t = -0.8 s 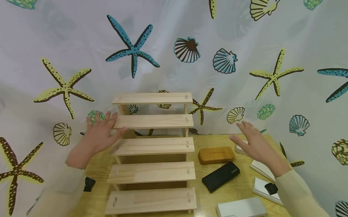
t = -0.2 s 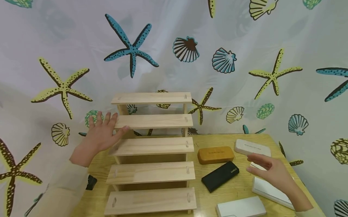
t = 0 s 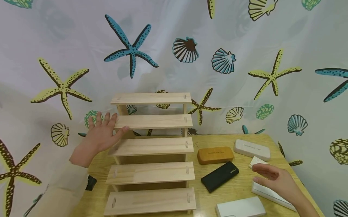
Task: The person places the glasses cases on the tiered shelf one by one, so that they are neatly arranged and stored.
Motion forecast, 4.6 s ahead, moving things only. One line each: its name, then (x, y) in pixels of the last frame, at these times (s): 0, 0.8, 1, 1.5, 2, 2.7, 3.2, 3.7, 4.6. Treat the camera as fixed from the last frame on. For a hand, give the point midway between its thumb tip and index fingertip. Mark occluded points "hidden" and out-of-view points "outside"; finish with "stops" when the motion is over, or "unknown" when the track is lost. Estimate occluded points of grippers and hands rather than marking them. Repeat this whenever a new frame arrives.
white glasses case with flap: (240, 208) (240, 208) (240, 208) (241, 208) (241, 209) (241, 208) (242, 198) (236, 173) (207, 131)
right hand: (236, 164) (236, 184) (235, 187) (234, 192) (234, 193) (236, 194) (236, 186) (232, 164) (206, 129)

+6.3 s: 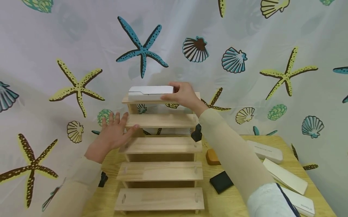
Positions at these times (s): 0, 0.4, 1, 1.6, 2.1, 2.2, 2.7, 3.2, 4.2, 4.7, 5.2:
white glasses case with flap: (151, 93) (146, 93) stops
black glasses case: (224, 180) (224, 180) (224, 180) (224, 180) (224, 180) (224, 180) (224, 180) (224, 180) (224, 180) (224, 180) (233, 173)
right hand: (155, 96) (150, 95) (148, 96) (149, 96) (149, 96) (150, 94) (173, 94) (204, 115) (223, 147) (223, 153) (222, 158)

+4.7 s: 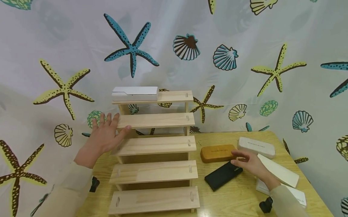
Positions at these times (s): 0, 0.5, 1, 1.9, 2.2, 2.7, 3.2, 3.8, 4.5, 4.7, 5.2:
black glasses case: (223, 175) (224, 175) (224, 175) (225, 175) (225, 175) (226, 172) (230, 162) (229, 133) (213, 103) (207, 99) (191, 92)
right hand: (217, 151) (216, 156) (215, 158) (216, 164) (216, 165) (217, 165) (221, 156) (221, 132) (207, 105) (201, 102) (188, 95)

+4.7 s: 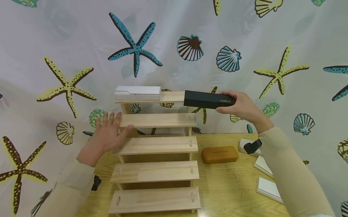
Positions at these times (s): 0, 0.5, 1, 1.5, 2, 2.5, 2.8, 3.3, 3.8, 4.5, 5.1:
black glasses case: (209, 100) (194, 93) (187, 92) (183, 93) (180, 93) stops
right hand: (204, 103) (191, 96) (185, 95) (181, 95) (178, 95) (176, 94) (179, 93) (200, 110) (209, 133) (212, 144) (212, 149)

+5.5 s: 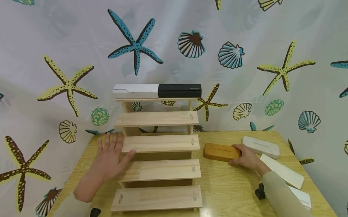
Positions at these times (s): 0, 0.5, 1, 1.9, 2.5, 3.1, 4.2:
orange glasses case: (222, 153) (223, 151) (227, 141) (226, 125) (212, 119) (189, 117) (147, 118)
right hand: (215, 148) (216, 146) (220, 138) (221, 125) (208, 118) (189, 116) (151, 115)

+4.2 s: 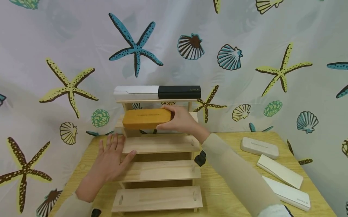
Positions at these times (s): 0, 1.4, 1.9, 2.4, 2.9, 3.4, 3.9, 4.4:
orange glasses case: (147, 119) (136, 117) stops
right hand: (151, 116) (141, 115) (141, 115) (142, 114) (154, 112) (191, 116) (218, 131) (244, 148)

